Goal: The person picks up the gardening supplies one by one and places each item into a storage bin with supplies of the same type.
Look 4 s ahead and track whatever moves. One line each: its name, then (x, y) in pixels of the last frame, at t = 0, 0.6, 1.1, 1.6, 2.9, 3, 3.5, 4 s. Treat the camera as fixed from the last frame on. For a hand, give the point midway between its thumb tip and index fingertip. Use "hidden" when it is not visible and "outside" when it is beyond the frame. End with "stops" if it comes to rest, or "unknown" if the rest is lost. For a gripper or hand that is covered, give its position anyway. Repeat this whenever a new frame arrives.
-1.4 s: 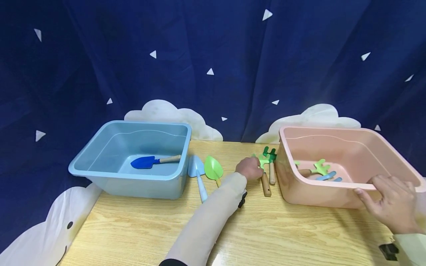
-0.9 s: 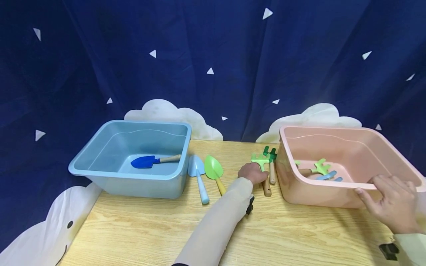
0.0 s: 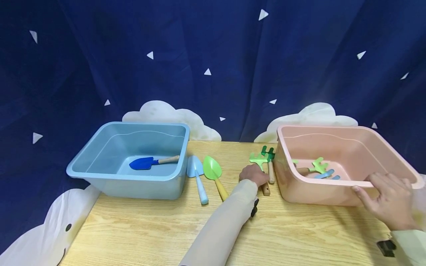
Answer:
light green toy rake with wooden handle: (262, 170) (260, 170) (255, 170) (255, 170) (255, 170) (255, 170) (250, 162) (245, 150)
left hand: (264, 179) (262, 175) (260, 175) (256, 172) (256, 176) (256, 176) (250, 168) (246, 157)

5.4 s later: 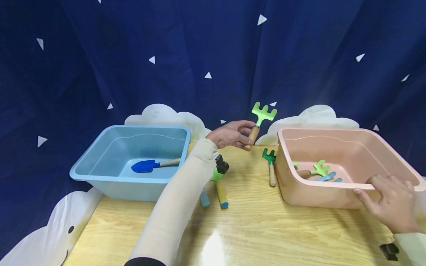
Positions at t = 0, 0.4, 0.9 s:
light green toy rake with wooden handle: (257, 126) (270, 121) (292, 123)
left hand: (256, 134) (268, 130) (290, 132)

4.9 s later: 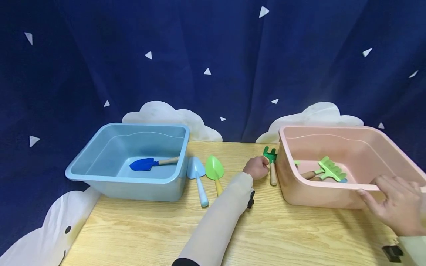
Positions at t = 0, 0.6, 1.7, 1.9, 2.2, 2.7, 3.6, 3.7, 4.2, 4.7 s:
dark green toy rake with pale wooden handle: (272, 165) (273, 164) (269, 164) (269, 164) (269, 164) (268, 163) (265, 160) (264, 157) (260, 146) (260, 144)
left hand: (270, 165) (275, 177) (272, 173) (273, 171) (271, 168) (270, 168) (267, 165) (264, 163) (260, 152) (259, 151)

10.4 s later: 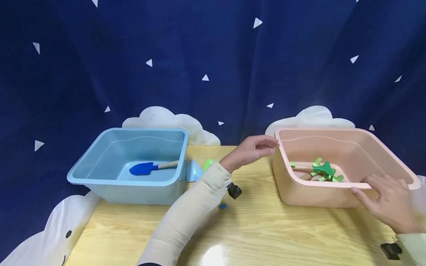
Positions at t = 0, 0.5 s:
left hand: (278, 147) (261, 158)

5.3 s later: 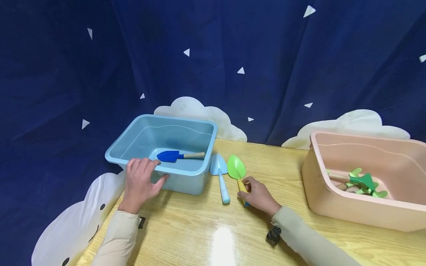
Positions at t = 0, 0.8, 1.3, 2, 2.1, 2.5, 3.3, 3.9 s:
green toy trowel with yellow handle: (240, 180) (239, 179) (239, 179) (243, 172) (244, 171) (244, 164) (222, 139) (203, 126)
right hand: (242, 187) (244, 185) (244, 185) (250, 182) (251, 182) (253, 178) (236, 151) (217, 135)

